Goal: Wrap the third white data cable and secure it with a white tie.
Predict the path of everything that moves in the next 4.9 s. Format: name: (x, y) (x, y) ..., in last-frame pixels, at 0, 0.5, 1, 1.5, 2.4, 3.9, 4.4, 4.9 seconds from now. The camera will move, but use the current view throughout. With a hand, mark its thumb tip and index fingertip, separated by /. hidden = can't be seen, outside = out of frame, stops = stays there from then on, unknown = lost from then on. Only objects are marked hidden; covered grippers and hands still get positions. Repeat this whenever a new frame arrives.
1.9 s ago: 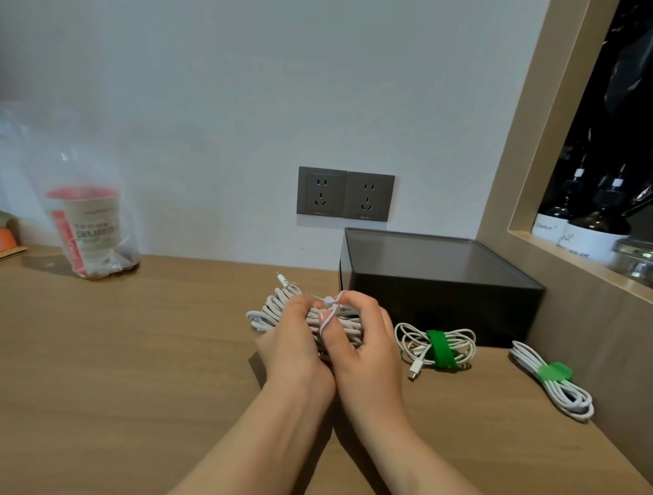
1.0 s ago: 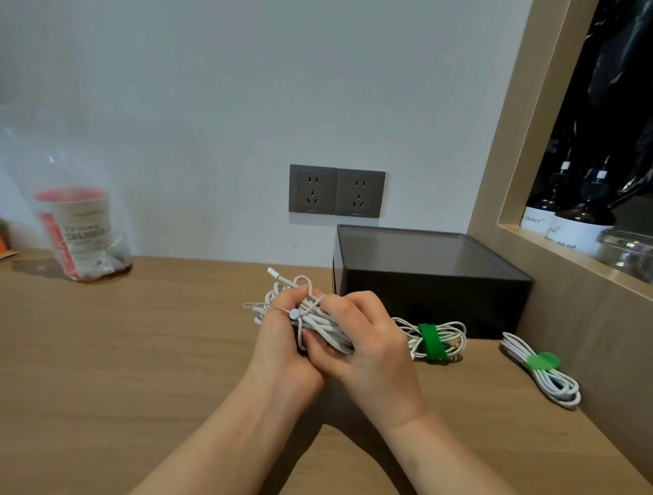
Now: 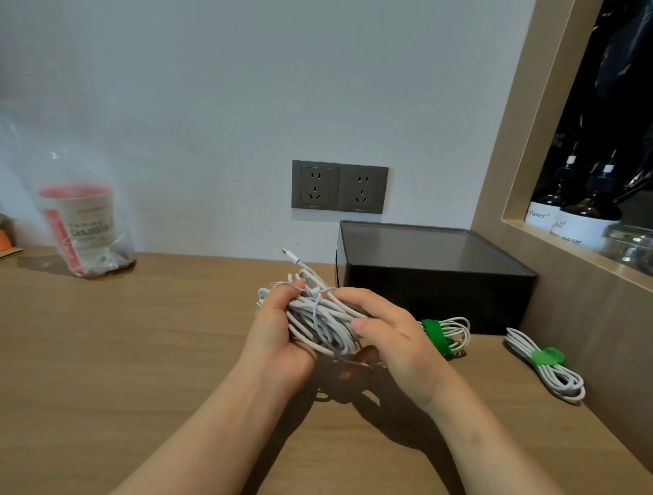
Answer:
large coiled white data cable: (316, 317) (313, 331) (284, 311) (304, 312) (305, 314) (305, 321) (314, 320) (330, 315)
white cord tie: (318, 304) (323, 317) (355, 300) (323, 308) (321, 304) (340, 310) (345, 316) (356, 330)
left hand: (311, 278)/(327, 279) (321, 277)/(314, 255) (286, 277)/(277, 273) (311, 282)/(296, 268) (317, 283)/(308, 273) (314, 290)/(321, 292) (323, 286)/(334, 294) (322, 280)/(320, 246)
right hand: (346, 315)/(316, 296) (347, 314)/(309, 312) (330, 315)/(353, 242) (310, 326)/(303, 290) (311, 332)/(322, 276) (305, 359)/(290, 320) (308, 348)/(308, 321) (336, 330)/(340, 317)

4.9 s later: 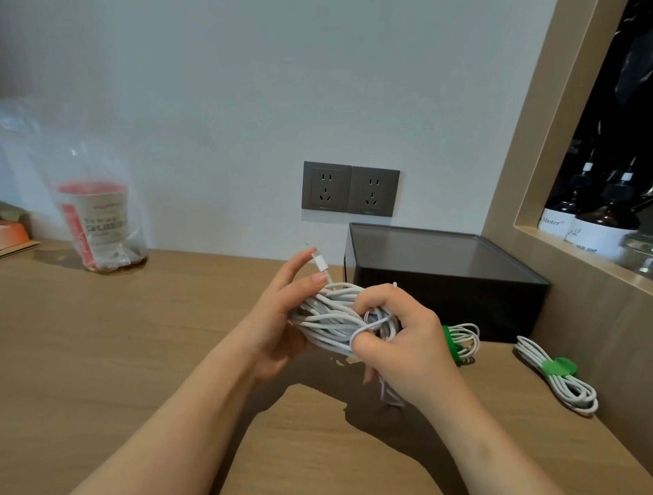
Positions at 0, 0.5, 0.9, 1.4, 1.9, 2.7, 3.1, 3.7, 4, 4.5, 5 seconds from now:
large coiled white data cable: (339, 317) (347, 327) (339, 315) (325, 299) (325, 307) (320, 309) (317, 302) (347, 309) (354, 321) (353, 318) (343, 322)
white cord tie: (364, 333) (374, 346) (371, 347) (397, 335) (377, 361) (365, 356) (350, 327) (363, 332) (371, 346) (356, 340) (347, 334)
left hand: (332, 282)/(330, 248) (344, 284)/(335, 296) (328, 276)/(313, 290) (303, 269)/(296, 278) (303, 277)/(296, 287) (294, 284)/(288, 295) (288, 283)/(289, 290) (328, 279)/(313, 290) (337, 286)/(326, 289) (337, 273)/(337, 285) (317, 285)/(322, 273)
right hand: (345, 333)/(349, 320) (363, 337)/(363, 320) (347, 321)/(377, 269) (385, 282)/(373, 307) (370, 308)/(401, 301) (367, 324)/(351, 301) (333, 308)/(354, 274) (343, 310)/(366, 270) (353, 304)/(358, 284) (349, 320)/(363, 293) (338, 329)/(347, 286)

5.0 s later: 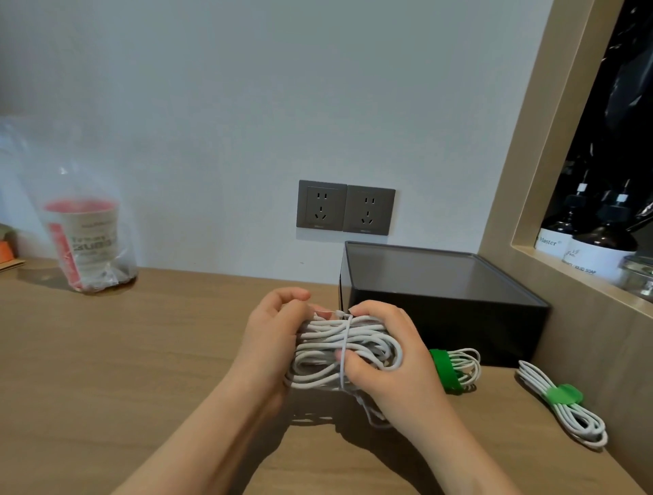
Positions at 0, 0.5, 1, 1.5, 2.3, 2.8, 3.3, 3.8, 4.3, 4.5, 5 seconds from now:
large coiled white data cable: (339, 350) (337, 357) (352, 356) (342, 325) (310, 303) (314, 304) (310, 302) (324, 310) (316, 305) (324, 309) (310, 341)
white cord tie: (343, 364) (341, 362) (360, 368) (358, 346) (329, 331) (334, 329) (331, 320) (333, 338) (334, 321) (332, 322) (325, 345)
left hand: (312, 309)/(317, 296) (333, 306)/(345, 305) (354, 314)/(346, 333) (351, 337)/(331, 316) (317, 312)/(297, 293) (320, 312)/(297, 293) (317, 310)/(293, 290) (329, 321)/(309, 296) (322, 316)/(299, 295) (327, 319)/(306, 297) (311, 348)/(292, 342)
right hand: (334, 359)/(343, 313) (327, 359)/(344, 332) (341, 345)/(356, 326) (371, 310)/(387, 281) (346, 359)/(328, 368) (350, 361)/(332, 378) (352, 339)/(333, 358) (350, 361)/(332, 379) (348, 336)/(334, 362) (339, 332)/(327, 352) (343, 351)/(334, 375)

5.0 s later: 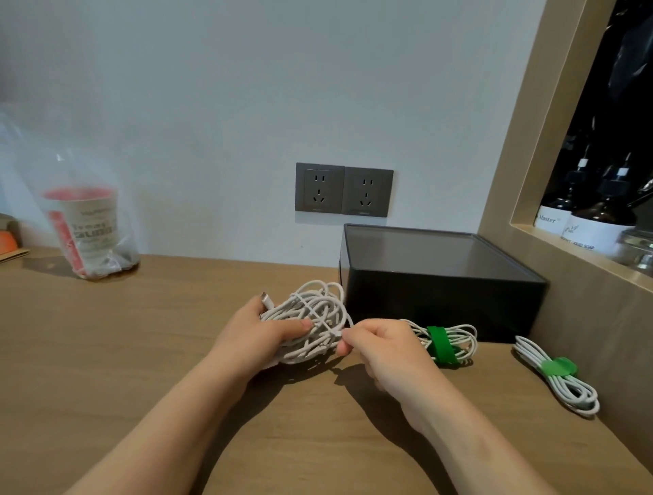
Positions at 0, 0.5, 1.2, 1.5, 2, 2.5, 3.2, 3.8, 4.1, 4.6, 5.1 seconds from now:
large coiled white data cable: (309, 320) (306, 324) (320, 320) (318, 318) (321, 313) (325, 315) stops
white cord tie: (323, 322) (312, 333) (320, 343) (334, 343) (340, 345) (340, 342) (339, 337) (349, 339) (363, 326) (348, 336) (352, 365)
left hand: (311, 327)/(292, 321) (298, 319)/(292, 288) (314, 356)/(311, 342) (311, 349)/(326, 330) (330, 343)/(328, 336) (329, 353)/(330, 344) (322, 338)/(315, 334) (321, 340)/(317, 339) (320, 351)/(314, 343) (319, 348)/(310, 342) (319, 341)/(313, 335)
right hand: (341, 328)/(332, 350) (328, 334)/(318, 363) (334, 341)/(325, 366) (337, 341)/(328, 363) (344, 344)/(336, 365) (338, 349)/(335, 370) (351, 337)/(354, 361) (325, 325)/(336, 340) (352, 306)/(348, 316) (367, 298)/(372, 319) (372, 317)/(387, 329)

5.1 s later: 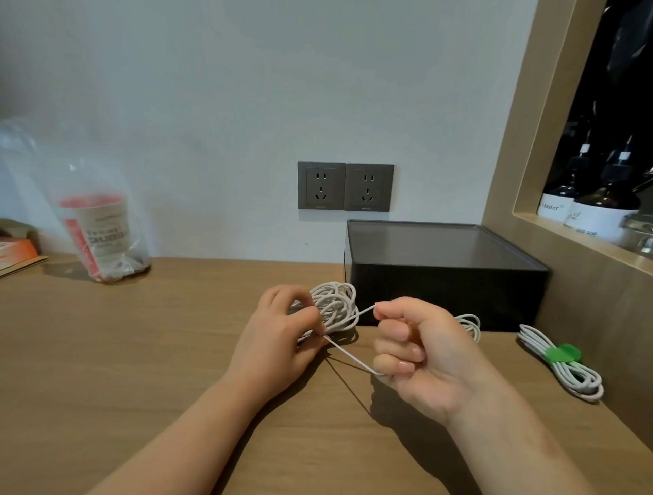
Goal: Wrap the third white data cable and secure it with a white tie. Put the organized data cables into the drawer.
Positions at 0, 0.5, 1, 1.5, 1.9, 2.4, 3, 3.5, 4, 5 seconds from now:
large coiled white data cable: (332, 307) (331, 307) (334, 307) (333, 308) (319, 305) (330, 312) (371, 321) (441, 344) (461, 345) (470, 343)
white cord tie: (354, 355) (337, 340) (344, 349) (353, 341) (363, 334) (369, 317) (403, 327) (479, 354) (464, 340) (469, 345)
white cable with dark green strap: (467, 328) (467, 328) (467, 328) (467, 328) (467, 328) (467, 328) (448, 346) (524, 364) (521, 358) (525, 363)
left hand: (324, 334)/(318, 328) (324, 332)/(315, 324) (320, 332)/(317, 326) (329, 344)/(321, 323) (315, 335)/(307, 301) (334, 324)/(326, 304) (384, 352)/(390, 329) (486, 379)/(479, 344) (476, 360)/(476, 322) (332, 265)/(342, 259)
right hand: (372, 309)/(387, 319) (356, 290)/(336, 276) (371, 299)/(358, 292) (392, 298)/(378, 285) (391, 315)/(389, 308) (350, 316)/(342, 301) (434, 344)/(426, 303) (509, 358)/(508, 343) (522, 354)/(511, 325) (367, 253)/(365, 260)

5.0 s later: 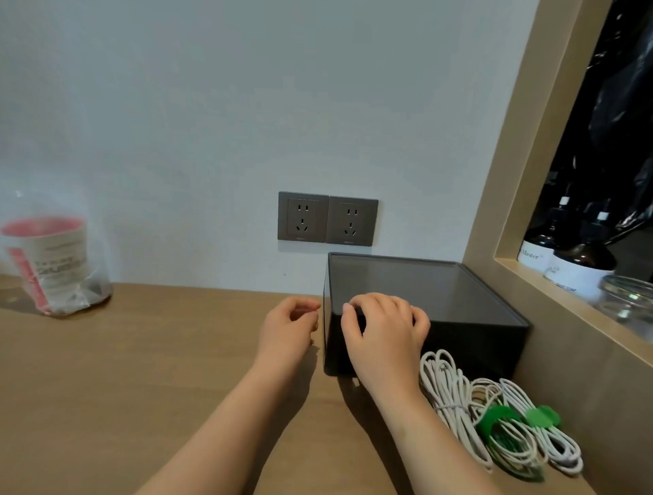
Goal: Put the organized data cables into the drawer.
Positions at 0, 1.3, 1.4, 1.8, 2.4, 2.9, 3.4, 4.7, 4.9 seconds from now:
large coiled white data cable: (453, 405) (453, 405) (453, 405) (453, 405) (453, 405) (421, 394) (336, 369) (309, 294) (314, 295)
white cord tie: (453, 407) (453, 407) (453, 407) (453, 407) (453, 407) (397, 387) (343, 367) (312, 294) (316, 296)
dark gray drawer: (325, 311) (297, 313) (290, 313) (267, 310) (271, 310) (260, 308) stops
left hand: (310, 310)/(320, 305) (281, 303)/(277, 308) (271, 301)/(268, 308) (215, 294)/(215, 301) (217, 301)/(210, 284) (341, 380)/(348, 373) (318, 342)/(325, 345) (310, 283)/(297, 285) (318, 286)/(309, 295)
right hand: (348, 303)/(345, 307) (352, 305)/(349, 308) (352, 306)/(349, 308) (353, 305)/(349, 311) (351, 317)/(355, 310) (425, 407)/(424, 349) (356, 355)/(348, 343) (343, 269)/(337, 273) (343, 269)/(338, 273)

